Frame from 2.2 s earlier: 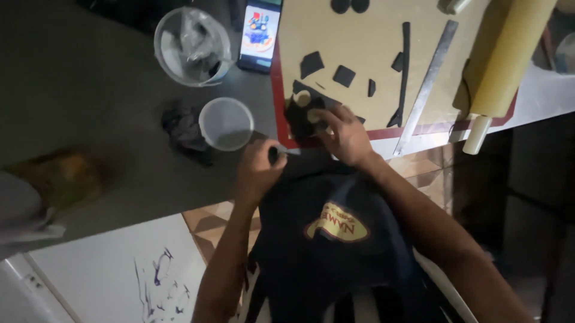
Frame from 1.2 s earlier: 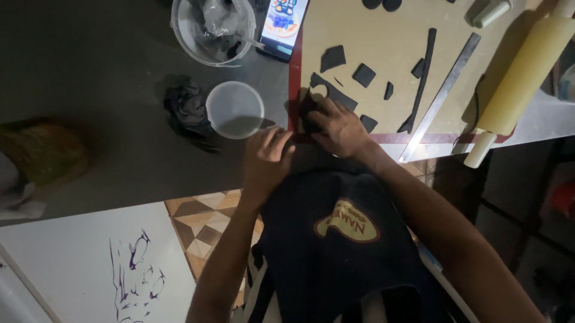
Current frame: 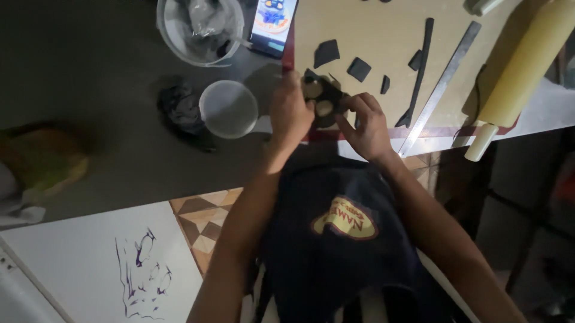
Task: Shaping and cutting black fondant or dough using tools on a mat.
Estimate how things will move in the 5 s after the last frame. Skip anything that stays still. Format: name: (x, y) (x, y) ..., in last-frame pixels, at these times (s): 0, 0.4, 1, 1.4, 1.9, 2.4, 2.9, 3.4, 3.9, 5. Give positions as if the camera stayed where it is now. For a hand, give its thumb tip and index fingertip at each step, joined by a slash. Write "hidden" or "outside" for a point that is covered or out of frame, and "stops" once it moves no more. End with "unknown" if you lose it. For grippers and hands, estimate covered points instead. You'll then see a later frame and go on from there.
black fondant lump: (323, 97) (316, 126) (319, 136) (314, 129) (336, 126) (353, 132) (372, 125) (397, 125) (395, 123) (355, 125)
black fondant disc: hidden hidden hidden (386, 29) (396, 13) stops
angular black fondant offcut: (326, 52) (326, 52) (326, 52) (326, 52) (326, 52) (326, 52) (311, 61) (311, 95) (304, 102) (322, 113)
left hand: (310, 99)/(299, 71) (334, 158)/(327, 157) (336, 170)/(331, 169) (303, 116)/(298, 110) (336, 142)/(338, 114) (313, 83)/(308, 65) (311, 74)/(306, 47) (310, 107)/(307, 85) (305, 109)/(302, 96) (323, 113)/(323, 105)
right hand: (339, 118)/(342, 105) (323, 105)/(317, 95) (310, 136)/(295, 118) (385, 28)/(390, 14) (352, 112)/(343, 105) (362, 122)/(355, 121) (385, 94)/(379, 116) (409, 102)/(398, 105) (418, 103)/(395, 102) (348, 134)/(356, 108)

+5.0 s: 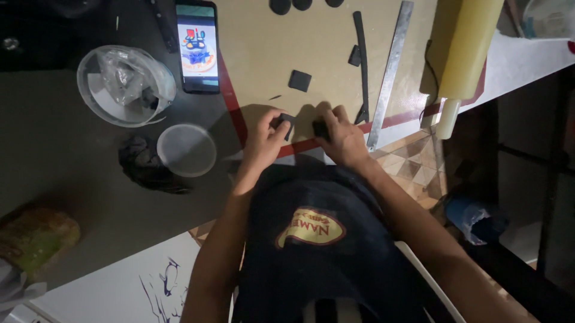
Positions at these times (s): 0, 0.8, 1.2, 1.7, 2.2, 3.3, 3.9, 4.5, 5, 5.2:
black fondant lump: (322, 129) (323, 131) (335, 117) (345, 122) (345, 128) (332, 147) (453, 113) (419, 40) stops
black fondant square: (299, 81) (299, 81) (308, 80) (310, 92) outside outside stops
left hand: (288, 123)/(287, 114) (289, 124)/(289, 115) (306, 90)/(302, 62) (316, 96)/(312, 78) outside (320, 171)/(319, 163) (295, 209)/(291, 203) (290, 240)/(293, 238) (236, 244)/(240, 228) (226, 219)/(222, 203)
right hand: (317, 139)/(319, 112) (316, 139)/(317, 121) (328, 126)/(328, 116) (340, 126)/(340, 114) (335, 128)/(334, 124) (327, 125)/(321, 140) (472, 80)/(454, 91) (362, 112)/(359, 113) (172, 296)/(141, 275) (132, 220)/(112, 200)

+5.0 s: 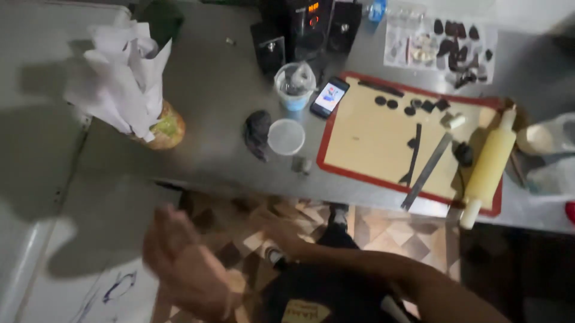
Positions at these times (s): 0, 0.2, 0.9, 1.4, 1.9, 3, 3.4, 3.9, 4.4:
yellow rolling pin: (490, 166) (490, 166) (490, 166) (490, 166) (490, 166) (490, 166) (490, 166) outside outside
small round metal cutter: (302, 165) (302, 165) (275, 150) (262, 143) (276, 156) stops
long black fondant strip: (415, 153) (415, 153) (415, 153) (415, 153) (415, 153) (454, 210) (459, 213) (464, 219) (452, 216)
left hand: (279, 266)/(286, 256) (281, 239)/(282, 225) (301, 185)/(301, 171) (264, 147)/(255, 132) (375, 185)/(377, 171) (444, 205)/(449, 194) (434, 201)/(438, 197) (437, 206)/(440, 203) (422, 201)/(422, 197)
right hand: (261, 241)/(243, 214) (287, 160)/(262, 152) (364, 164)/(362, 152) (344, 151)/(345, 148) (448, 199)/(452, 197) (474, 242)/(483, 229) (485, 239)/(494, 228) (529, 244)/(562, 236) (567, 267)/outside

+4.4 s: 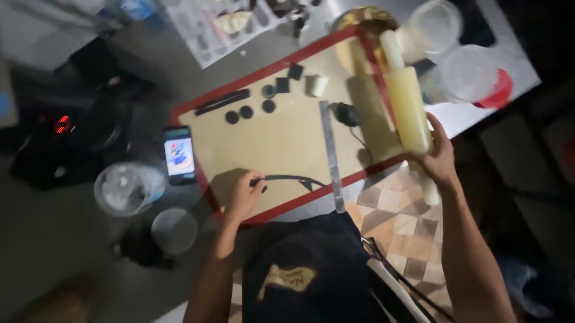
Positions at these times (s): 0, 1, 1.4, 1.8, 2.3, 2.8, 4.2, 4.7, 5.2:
yellow rolling pin: (409, 110) (393, 107) stops
long black fondant strip: (292, 178) (242, 143) (234, 134) (235, 137) (205, 135) stops
short black fondant strip: (221, 99) (221, 99) (221, 99) (221, 99) (221, 99) (227, 104) (274, 134) (249, 123) (258, 80)
short black fondant strip: (223, 105) (223, 105) (223, 105) (223, 105) (223, 105) (227, 106) (280, 151) stops
left hand: (263, 182)/(262, 177) (197, 136)/(198, 134) (191, 114)/(190, 116) (186, 112)/(188, 116) (173, 108)/(177, 104) (182, 106)/(184, 99) (234, 136)/(235, 135) (223, 125)/(217, 119) (228, 66)/(226, 65)
right hand: (403, 154)/(424, 115) (246, 153)/(247, 158) (233, 151)/(236, 156) (241, 160)/(244, 164) (227, 106)/(223, 94) (215, 102)/(214, 92) (261, 136)/(258, 124) (223, 112)/(224, 111) (248, 66)/(248, 61)

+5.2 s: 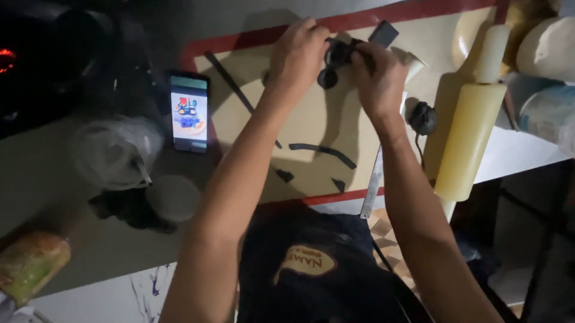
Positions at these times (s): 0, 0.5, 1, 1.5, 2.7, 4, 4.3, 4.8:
yellow rolling pin: (470, 142) (470, 142) (470, 142) (470, 142) (499, 148) (354, 170) (351, 138) (389, 163)
short black fondant strip: (340, 48) (335, 44) (337, 41) (367, 147) (334, 160) stops
left hand: (328, 40)/(324, 36) (324, 50)/(322, 40) (328, 54)/(325, 37) (379, 129)/(391, 119) (422, 240)/(413, 205) (278, 196)/(269, 186) (270, 167)/(259, 158) (324, 211)/(319, 189)
right hand: (358, 54)/(361, 44) (346, 57)/(353, 52) (347, 59)/(354, 55) (378, 182)/(373, 184) (473, 234)/(492, 206) (387, 203)/(400, 175) (407, 166)/(415, 153) (451, 203)/(434, 194)

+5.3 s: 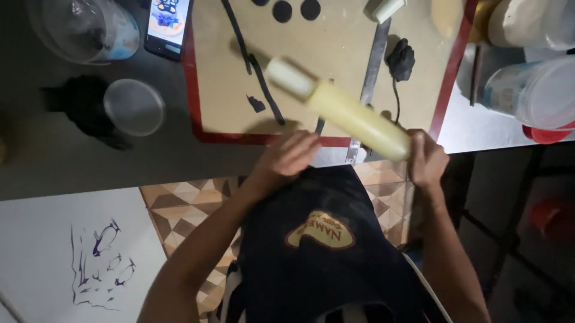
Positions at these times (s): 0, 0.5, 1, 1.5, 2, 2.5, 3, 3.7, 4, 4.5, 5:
yellow rolling pin: (359, 121) (344, 105) (332, 122) (335, 143) (361, 138) (358, 157) (388, 230) (365, 152) (374, 114) (395, 94) (372, 142)
short black fondant strip: (321, 124) (321, 124) (319, 116) (323, 141) (356, 128) (362, 137) (353, 116) (340, 116) stops
short black fondant strip: (266, 91) (266, 91) (266, 91) (266, 91) (266, 91) (266, 91) (266, 91) (266, 91) (266, 91) (266, 91) (296, 108)
left hand: (307, 151)/(311, 141) (280, 73)/(275, 69) (269, 97)/(261, 94) (266, 109)/(262, 100) (334, 139)/(324, 128) (368, 136)/(356, 137) (340, 148)/(341, 142) (292, 127)/(288, 106) (297, 78)/(301, 54) (281, 70)/(272, 45) (277, 78)/(278, 58)
right hand: (424, 132)/(410, 133) (413, 96)/(410, 101) (395, 119)/(399, 119) (388, 134)/(387, 138) (414, 157)/(406, 161) (399, 171)/(394, 170) (430, 236)/(427, 230) (410, 162)/(411, 158) (426, 126)/(429, 121) (441, 129)/(439, 129) (403, 176)/(401, 178)

